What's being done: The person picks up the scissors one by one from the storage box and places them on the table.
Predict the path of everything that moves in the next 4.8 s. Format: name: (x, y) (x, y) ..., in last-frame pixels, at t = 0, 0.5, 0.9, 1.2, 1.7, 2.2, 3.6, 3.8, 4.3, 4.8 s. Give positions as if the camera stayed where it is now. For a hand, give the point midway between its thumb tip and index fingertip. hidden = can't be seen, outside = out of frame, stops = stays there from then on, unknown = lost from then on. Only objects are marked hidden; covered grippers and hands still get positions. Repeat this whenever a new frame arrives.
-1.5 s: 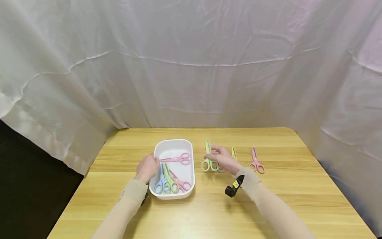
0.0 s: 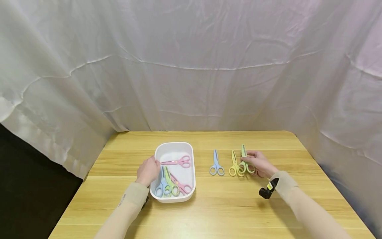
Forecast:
light green scissors: (245, 161) (257, 161) (269, 160) (274, 161) (278, 163) (278, 165) stops
right hand: (242, 158) (255, 156) (267, 155) (272, 156) (276, 159) (277, 161) (280, 164) stops

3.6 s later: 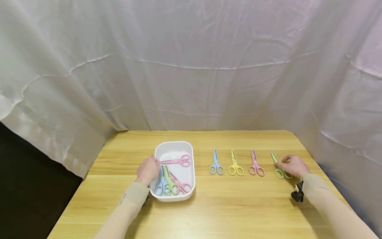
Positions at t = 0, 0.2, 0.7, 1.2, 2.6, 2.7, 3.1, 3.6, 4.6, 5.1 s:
right hand: (280, 163) (280, 164) (280, 163) (280, 161) (256, 162) (256, 161) (257, 159) (249, 153) (214, 144) (194, 139)

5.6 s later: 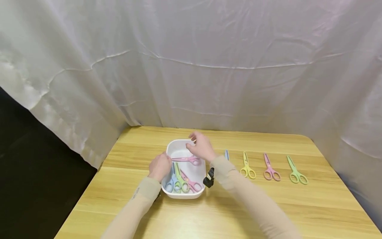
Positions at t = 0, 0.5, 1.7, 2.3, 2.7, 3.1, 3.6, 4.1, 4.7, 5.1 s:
right hand: (189, 141) (184, 150) (187, 163) (186, 165) (186, 166) (189, 165) (186, 164) (184, 159) (184, 156) (186, 155)

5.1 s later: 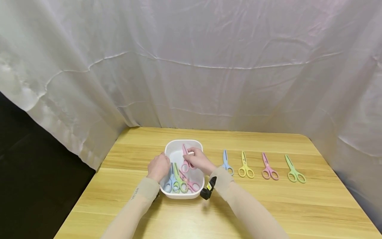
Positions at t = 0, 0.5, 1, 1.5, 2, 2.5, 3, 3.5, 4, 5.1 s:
light pink scissors: (187, 159) (191, 159) (198, 162) (206, 165) (211, 170) (217, 176) (222, 180) (227, 185) (228, 190) (227, 199)
right hand: (185, 155) (189, 155) (197, 157) (204, 160) (211, 164) (216, 169) (221, 174) (227, 180) (228, 184) (229, 191)

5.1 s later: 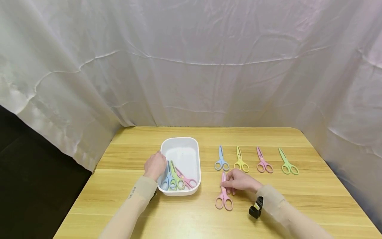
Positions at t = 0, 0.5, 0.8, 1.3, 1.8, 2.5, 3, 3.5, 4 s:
right hand: (225, 186) (226, 188) (226, 188) (225, 187) (225, 188) (225, 189) (225, 189) (225, 184) (208, 166)

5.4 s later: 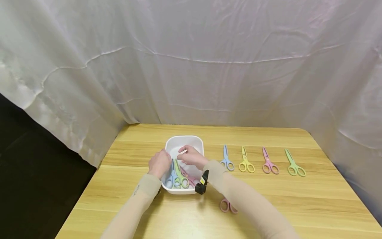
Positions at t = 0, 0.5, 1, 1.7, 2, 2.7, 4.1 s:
light blue scissors: (173, 175) (173, 175) (173, 175) (174, 175) (175, 173) (178, 170) (181, 165)
right hand: (179, 157) (181, 168) (182, 174) (182, 176) (184, 174) (187, 170) (184, 165)

